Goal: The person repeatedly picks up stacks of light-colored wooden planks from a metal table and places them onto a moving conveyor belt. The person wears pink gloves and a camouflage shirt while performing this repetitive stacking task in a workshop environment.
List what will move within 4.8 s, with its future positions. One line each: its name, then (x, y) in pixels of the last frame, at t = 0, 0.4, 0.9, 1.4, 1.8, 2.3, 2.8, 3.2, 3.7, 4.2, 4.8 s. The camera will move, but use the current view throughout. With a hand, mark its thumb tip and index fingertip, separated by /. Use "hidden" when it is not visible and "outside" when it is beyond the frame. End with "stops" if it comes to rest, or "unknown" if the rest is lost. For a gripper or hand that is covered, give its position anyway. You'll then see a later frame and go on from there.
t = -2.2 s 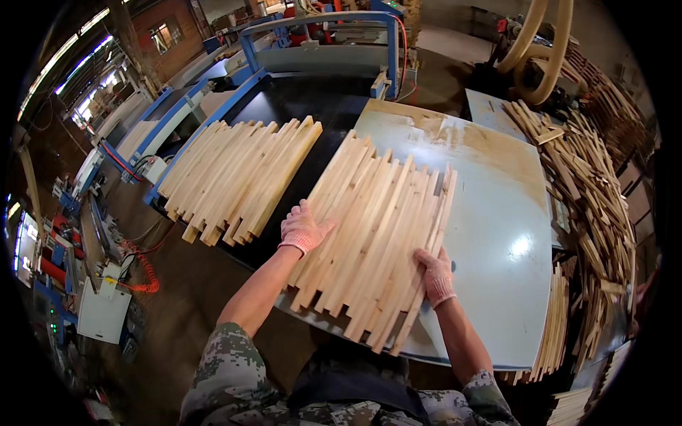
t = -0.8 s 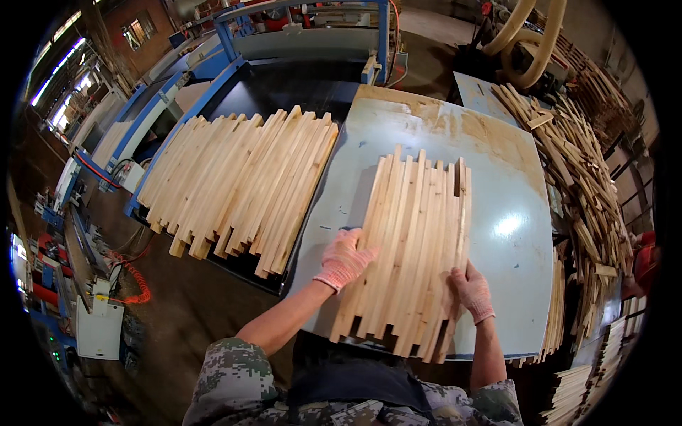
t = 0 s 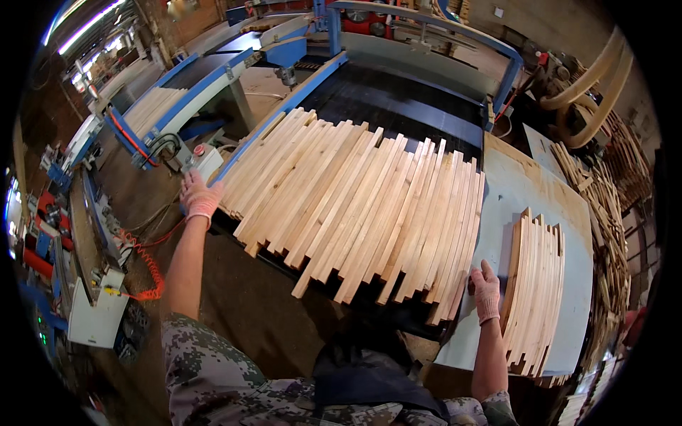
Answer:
single wooden plank: (473, 240) (469, 247) (479, 250) (507, 284) (506, 280) (506, 280) (506, 280) (506, 280) (506, 280) hidden hidden
left hand: (216, 183)/(190, 166) (204, 177)/(186, 157) (203, 181)/(183, 161) (329, 303)/(341, 305) (316, 332)/(310, 330) (306, 338)/(305, 342) (321, 341)/(314, 338) (319, 337)/(316, 342) (314, 338)/(309, 342) (325, 334)/(318, 338) (329, 333)/(324, 333)
right hand: (475, 269)/(484, 261) (464, 273)/(470, 262) (475, 290)/(495, 267) (503, 317)/(523, 301) (499, 308)/(523, 288) stops

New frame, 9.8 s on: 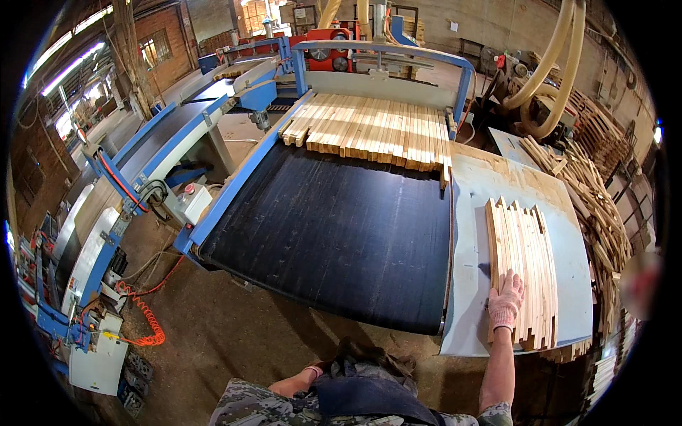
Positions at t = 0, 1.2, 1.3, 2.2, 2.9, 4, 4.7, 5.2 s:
left hand: (331, 364)/(334, 362) (338, 361)/(338, 361) (335, 365)/(334, 364) (334, 364)/(332, 365) (335, 360)/(332, 360) (332, 340)/(334, 338) (470, 301)/(466, 272) (488, 297)/(485, 267)

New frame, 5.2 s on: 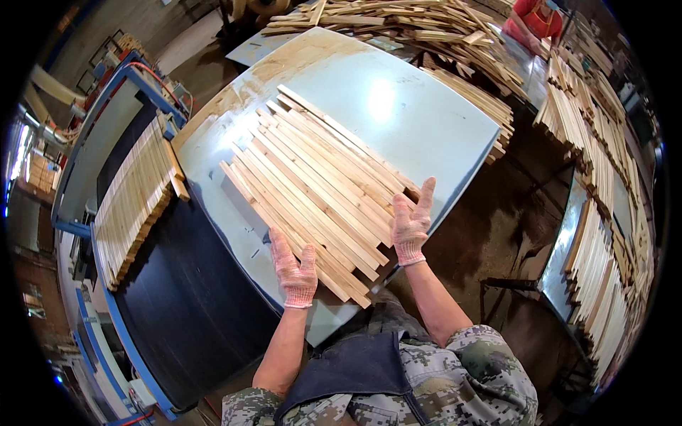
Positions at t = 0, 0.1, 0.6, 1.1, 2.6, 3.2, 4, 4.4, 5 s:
bundle of light wooden planks: (320, 192) (317, 193) (315, 187) (280, 215) (145, 327) stops
left hand: (310, 248)/(274, 231) (313, 250)/(276, 232) (322, 244)/(281, 229) (282, 261)/(244, 247) (182, 353)/(187, 340) (383, 288)/(380, 287) (475, 198)/(468, 201) (538, 151)/(531, 148) (549, 123)/(535, 112)
right hand: (401, 199)/(432, 181) (405, 200)/(431, 179) (357, 130)/(367, 136) (314, 173)/(339, 174) (251, 376)/(252, 371) (462, 350)/(460, 351) (518, 284)/(514, 288) (564, 192)/(560, 193) (581, 137)/(580, 146)

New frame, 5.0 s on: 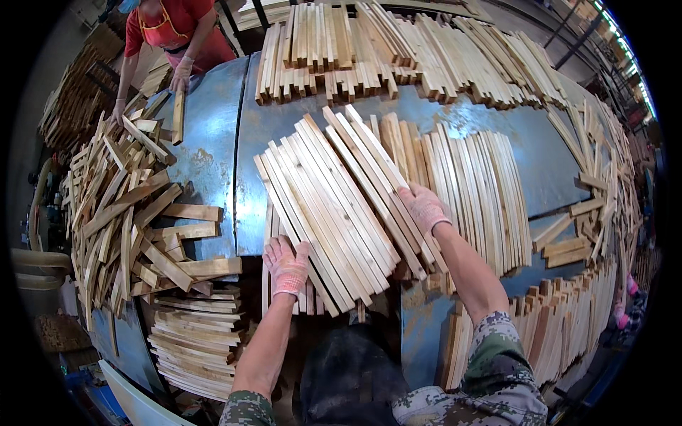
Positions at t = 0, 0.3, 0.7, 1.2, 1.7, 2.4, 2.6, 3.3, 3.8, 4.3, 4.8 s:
bundle of light wooden planks: (343, 208) (340, 206) (342, 210) (256, 299) outside outside outside outside stops
wide bundle of light wooden planks: (304, 293) (304, 293) (304, 293) (304, 293) (304, 293) (304, 293) (304, 293) (304, 293) (304, 293) (337, 217) (338, 218)
left hand: (307, 246)/(278, 238) (322, 242)/(288, 234) (326, 244)/(303, 228) (262, 345)/(231, 331) outside outside outside outside/(191, 425) (259, 306)/(249, 298) (272, 279)/(276, 279) (273, 236)/(258, 225)
right hand: (400, 191)/(410, 193) (381, 195)/(402, 201) (388, 195)/(410, 205) (314, 265)/(343, 260) outside outside outside (334, 366)/(337, 348) (419, 251)/(442, 242) (400, 248)/(406, 244) (402, 215)/(417, 197)

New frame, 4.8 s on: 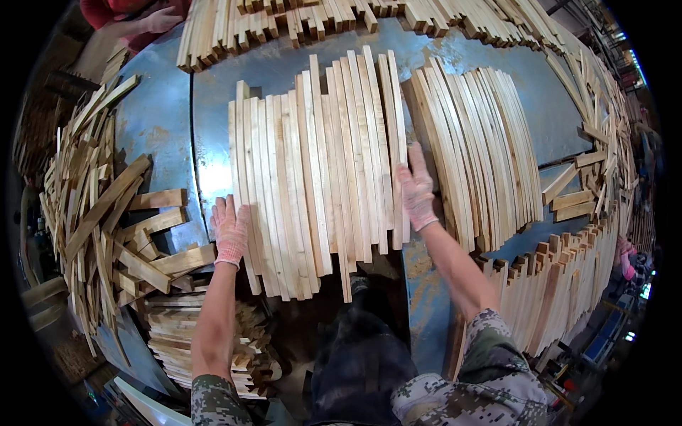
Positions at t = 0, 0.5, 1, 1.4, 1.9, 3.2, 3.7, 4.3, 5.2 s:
wide bundle of light wooden planks: (320, 179) (323, 208) (338, 225) (321, 250) (221, 356) (204, 405) outside outside outside
left hand: (248, 209)/(230, 197) (267, 252)/(244, 232) (282, 271)/(281, 253) (262, 332)/(250, 300) outside outside outside outside outside
right hand: (399, 168)/(414, 145) (403, 222)/(413, 200) (411, 225)/(411, 214) (404, 247)/(402, 222) (276, 377)/(262, 356) (182, 423)/(179, 414) outside outside outside

